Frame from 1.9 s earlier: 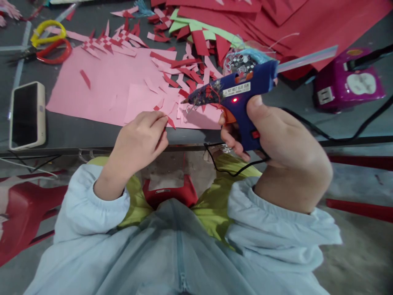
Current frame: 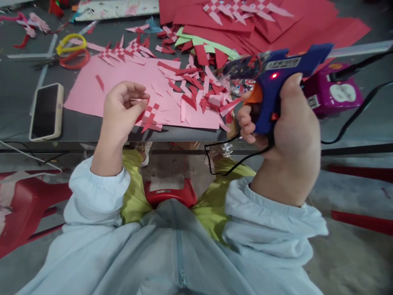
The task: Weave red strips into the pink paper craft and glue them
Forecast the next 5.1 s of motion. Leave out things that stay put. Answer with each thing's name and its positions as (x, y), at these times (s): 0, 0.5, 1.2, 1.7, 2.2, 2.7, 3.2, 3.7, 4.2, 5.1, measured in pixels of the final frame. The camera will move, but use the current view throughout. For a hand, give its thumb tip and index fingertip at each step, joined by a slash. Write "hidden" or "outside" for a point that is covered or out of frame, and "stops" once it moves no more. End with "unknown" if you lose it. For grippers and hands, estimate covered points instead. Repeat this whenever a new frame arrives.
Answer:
blue hot glue gun: (274, 75) (259, 80) (235, 91) (231, 94) (212, 110) (199, 114) (197, 115) (198, 115) (196, 114) (201, 115)
small red and pink woven paper piece: (151, 116) (156, 113) (162, 119) stops
left hand: (149, 99)/(145, 93) (156, 112)/(157, 102) (170, 124)/(167, 118) (171, 124)/(167, 119) (160, 115)/(164, 113) stops
right hand: (292, 72)/(243, 103) (274, 75)/(234, 107) (242, 87)/(221, 117) (239, 92)/(219, 123) (215, 109)/(209, 136) (198, 113)/(200, 139) (198, 113)/(203, 143) (198, 113)/(201, 141) (195, 112)/(200, 139) (200, 113)/(207, 141)

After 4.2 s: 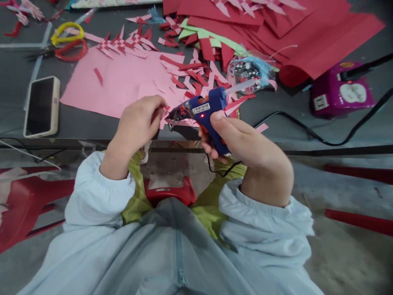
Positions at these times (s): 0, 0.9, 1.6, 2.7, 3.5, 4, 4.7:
blue hot glue gun: (201, 112) (207, 113) (207, 113) (218, 109) (245, 89) (243, 90) (235, 94)
left hand: (162, 111)/(166, 111) (162, 111)/(165, 111) (162, 111)/(164, 111) (162, 110)/(165, 110) (157, 122)/(165, 129) (160, 123)/(168, 125) (158, 125)/(171, 125)
right hand: (201, 110)/(204, 139) (206, 111)/(211, 141) (207, 111)/(211, 142) (222, 108)/(216, 138) (252, 90)/(228, 117) (248, 91)/(225, 121) (238, 96)/(222, 125)

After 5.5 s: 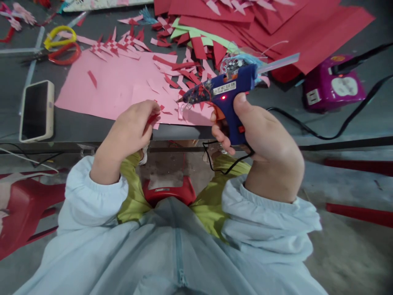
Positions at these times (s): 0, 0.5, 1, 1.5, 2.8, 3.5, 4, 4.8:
left hand: (147, 124)/(161, 112) (149, 124)/(159, 126) (149, 124)/(162, 125) (152, 124)/(161, 127) (155, 125)/(165, 126) (154, 127)/(167, 126) (155, 124)/(164, 125) (148, 125)/(161, 119)
right hand: (227, 91)/(215, 125) (228, 90)/(214, 126) (230, 90)/(214, 124) (233, 85)/(216, 125) (229, 89)/(216, 126) (224, 91)/(211, 126) stops

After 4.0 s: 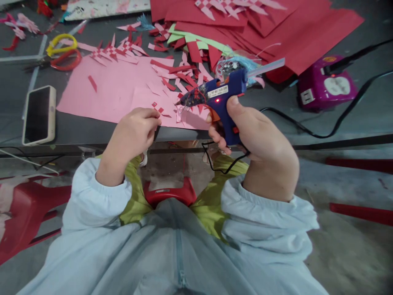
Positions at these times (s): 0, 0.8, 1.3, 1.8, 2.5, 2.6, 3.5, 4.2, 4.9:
blue hot glue gun: (217, 98) (217, 97) (220, 96) (225, 88) (224, 85) (225, 84) (222, 86) (218, 90) (218, 90)
small red and pink woven paper piece: (158, 111) (156, 112) (154, 113) (152, 112) (153, 107) (153, 107) (149, 116) (152, 123) (152, 119)
left hand: (153, 126)/(162, 127) (147, 127)/(159, 121) (140, 117)/(154, 114) (150, 117)/(147, 107) (149, 110)/(148, 95) (148, 108)/(146, 95) (151, 115)/(154, 110) (160, 129)/(159, 122) (158, 127)/(158, 124)
right hand: (221, 91)/(213, 128) (220, 91)/(209, 125) (226, 88)/(212, 125) (231, 82)/(213, 121) (229, 77)/(214, 119) (231, 78)/(214, 119) (227, 81)/(212, 122) (221, 85)/(208, 121) (221, 85)/(208, 122)

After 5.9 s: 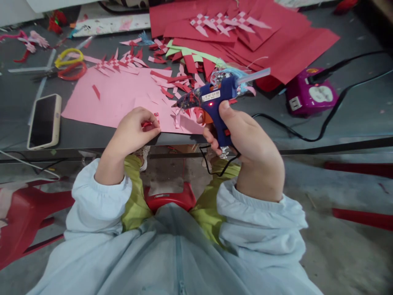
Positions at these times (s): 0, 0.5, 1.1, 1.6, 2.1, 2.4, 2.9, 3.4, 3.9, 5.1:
blue hot glue gun: (211, 100) (205, 107) (192, 119) (189, 122) (189, 122) (189, 122) (191, 119) (190, 119) (191, 122) (192, 123)
left hand: (158, 130)/(157, 130) (157, 125)/(156, 125) (156, 123)/(154, 122) stops
right hand: (214, 95)/(205, 129) (207, 104)/(202, 133) (189, 118)/(193, 141) (190, 120)/(194, 146) (191, 120)/(195, 146) (190, 119)/(196, 147) (189, 117)/(194, 143) (188, 116)/(192, 142) (190, 119)/(195, 146) (189, 120)/(197, 146)

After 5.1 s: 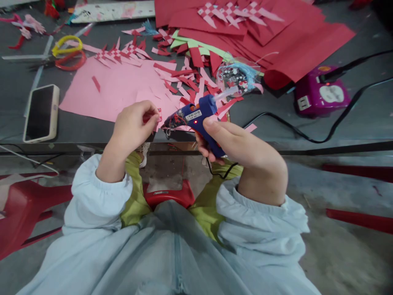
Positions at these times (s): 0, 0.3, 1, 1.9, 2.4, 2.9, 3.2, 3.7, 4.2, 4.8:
blue hot glue gun: (196, 119) (223, 104) (221, 103) (218, 105) (216, 106) (220, 104) (246, 92) (245, 108) (240, 109) (236, 112)
small red and pink woven paper piece: (157, 118) (157, 118) (158, 118) (158, 118) (158, 117) (158, 118) (156, 118) (156, 114) (156, 113) (156, 106)
left hand: (156, 118)/(156, 120) (150, 124)/(159, 123) (153, 125)/(162, 126) (156, 127)/(162, 127) (152, 129)/(162, 130) (152, 128)/(162, 129) (151, 128)/(161, 130) (154, 115)/(160, 112) (154, 119)/(156, 107) (153, 114)/(159, 96)
right hand: (195, 115)/(201, 144) (224, 103)/(216, 134) (227, 101)/(215, 133) (221, 102)/(213, 133) (220, 101)/(213, 133) (227, 101)/(214, 134) (255, 95)/(234, 124) (247, 116)/(267, 100) (241, 120)/(263, 111) (221, 110)/(237, 101)

